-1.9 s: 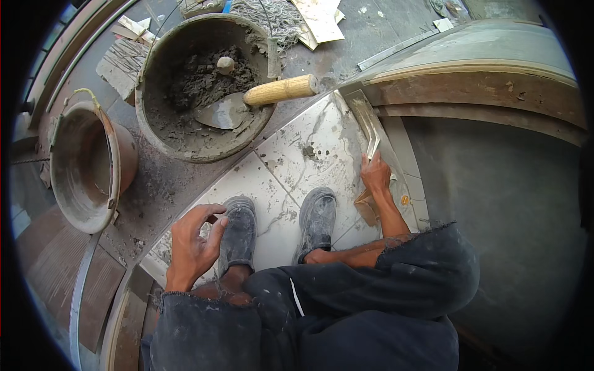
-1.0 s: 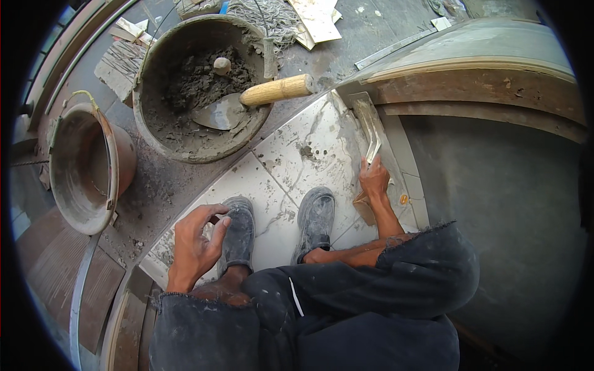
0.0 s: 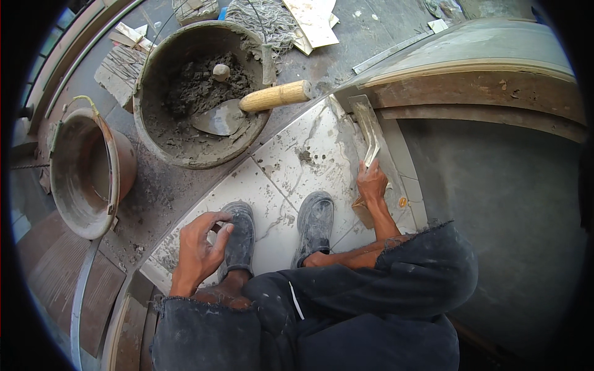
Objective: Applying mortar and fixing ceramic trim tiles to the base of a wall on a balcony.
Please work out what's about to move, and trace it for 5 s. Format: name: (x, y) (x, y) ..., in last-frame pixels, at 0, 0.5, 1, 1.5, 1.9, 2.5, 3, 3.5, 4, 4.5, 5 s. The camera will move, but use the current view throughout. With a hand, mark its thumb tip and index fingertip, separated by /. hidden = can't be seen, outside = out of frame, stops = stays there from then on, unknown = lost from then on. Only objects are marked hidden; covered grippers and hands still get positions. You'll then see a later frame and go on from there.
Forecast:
rectangular plastering trowel: (372, 146) (385, 145) (333, 68) (299, 106) (319, 95) (434, 139) (375, 156) (377, 150) (373, 148) (375, 149) (374, 153)
left hand: (229, 227)/(228, 217) (231, 224)/(230, 214) (229, 226)/(226, 226) (221, 231)/(219, 227) (214, 228)/(213, 223) (211, 225)/(211, 221) (227, 229)/(224, 225) (239, 229)/(235, 223) (242, 230)/(238, 222) stops
right hand: (361, 161)/(371, 164) (369, 162)/(377, 165) (368, 89)/(381, 101) (290, 125)/(334, 113) (321, 124)/(360, 120) (424, 180)/(429, 179) (364, 173)/(372, 174) stops

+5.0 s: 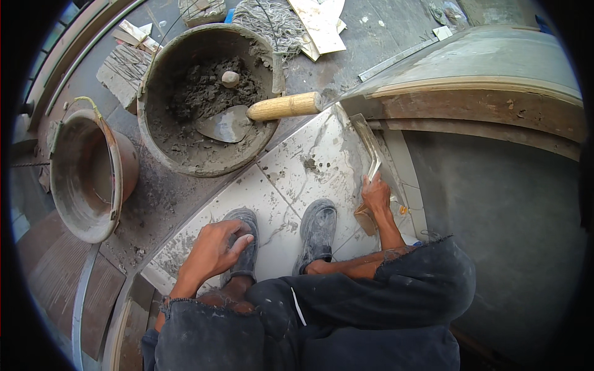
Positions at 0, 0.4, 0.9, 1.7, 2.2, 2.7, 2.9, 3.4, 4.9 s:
rectangular plastering trowel: (376, 161) (381, 165) (419, 146) (333, 117) (378, 114) (388, 165) (385, 162) (381, 160) (385, 156)
left hand: (250, 238)/(245, 231) (247, 240)/(243, 233) (244, 238)/(239, 232) (240, 241)/(237, 233) (246, 238)/(242, 232) (238, 232)/(234, 225) (243, 234)/(239, 227) (256, 239)/(250, 234) unknown
right hand: (365, 178)/(374, 178) (369, 182)/(377, 183) (395, 171)/(397, 171) (344, 156)/(374, 151) (405, 169)/(420, 158) (377, 184)/(383, 183) (374, 179)/(381, 179) (370, 177)/(379, 179) (373, 172)/(381, 174)

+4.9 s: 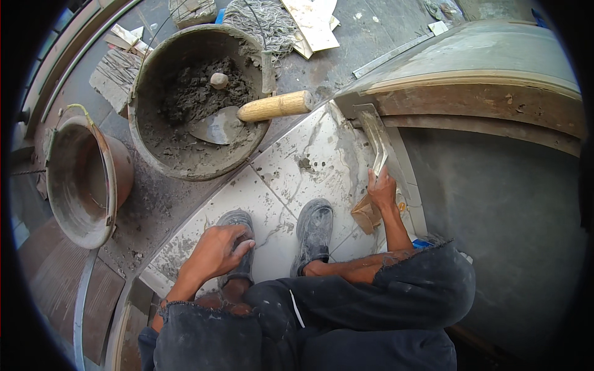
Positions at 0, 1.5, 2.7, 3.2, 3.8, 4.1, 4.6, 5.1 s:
rectangular plastering trowel: (381, 153) (310, 112) (353, 143) (364, 139) (391, 166) (386, 163) stops
right hand: (369, 170)/(377, 171) (332, 153)/(362, 145) (372, 187)/(386, 181) (379, 195)/(401, 181) (379, 187)/(385, 187) (373, 182)/(381, 184) stops

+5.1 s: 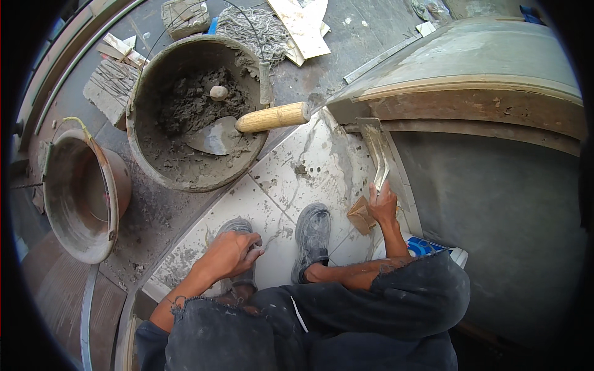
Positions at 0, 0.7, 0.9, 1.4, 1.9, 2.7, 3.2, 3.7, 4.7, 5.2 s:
rectangular plastering trowel: (381, 164) (379, 165) (382, 160) (382, 160) (381, 158) (312, 128) (323, 120) (423, 149) (381, 162) (378, 160)
right hand: (371, 183)/(379, 186) (370, 183)/(378, 185) (371, 180)/(379, 182) (372, 180)/(380, 183) (370, 179)/(376, 181) (324, 169)/(356, 156) (348, 167)/(359, 159) (420, 188)/(424, 188) (371, 183)/(378, 183) (368, 180)/(376, 182)

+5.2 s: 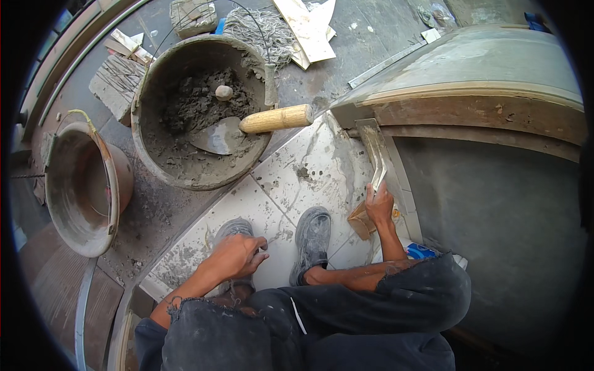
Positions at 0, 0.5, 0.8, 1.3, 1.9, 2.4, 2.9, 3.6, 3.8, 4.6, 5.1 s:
rectangular plastering trowel: (379, 165) (384, 166) (375, 167) (372, 165) (365, 161) (361, 162) (361, 162) (388, 164) (397, 161) (308, 193) (379, 219)
left hand: (266, 257)/(262, 248) (265, 258)/(263, 247) (266, 257)/(263, 248) (266, 258)/(262, 249) (266, 258)/(262, 249) (266, 258)/(262, 249) (265, 257)/(262, 248) (264, 257)/(261, 246) (263, 256)/(259, 247) (200, 280)/(201, 276) (134, 216)/(162, 201)
right hand: (369, 185)/(376, 187) (369, 185)/(376, 188) (365, 188)/(373, 190) (361, 182)/(370, 184) (355, 178)/(364, 180) (351, 179)/(360, 180) (351, 178)/(359, 180) (369, 182)/(378, 184) (375, 186)/(379, 188) (318, 233)/(323, 220) (381, 259)/(386, 244)

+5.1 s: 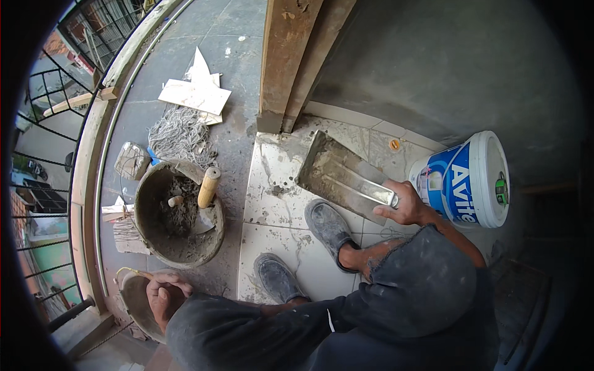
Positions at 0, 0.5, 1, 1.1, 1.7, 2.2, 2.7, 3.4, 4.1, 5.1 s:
rectangular plastering trowel: (348, 180) (325, 149) (312, 146) (315, 144) (320, 141) (315, 134) (312, 130) (314, 123) (363, 105) (307, 125)
left hand: (161, 293)/(174, 279) (235, 338)/(224, 311) (225, 322)/(212, 294) (225, 321)/(212, 292) (224, 321)/(211, 294) (223, 321)/(210, 294) (223, 321)/(210, 294) (223, 324)/(211, 296) (229, 334)/(215, 308) (223, 335)/(209, 313)
right hand: (375, 211)/(376, 193) (307, 166)/(312, 144) (303, 159)/(302, 137) (305, 159)/(305, 139) (305, 166)/(307, 141) (303, 156)/(299, 143) (297, 154)/(297, 137) (298, 146)/(299, 130) (323, 133)/(318, 122) (292, 143)/(291, 136)

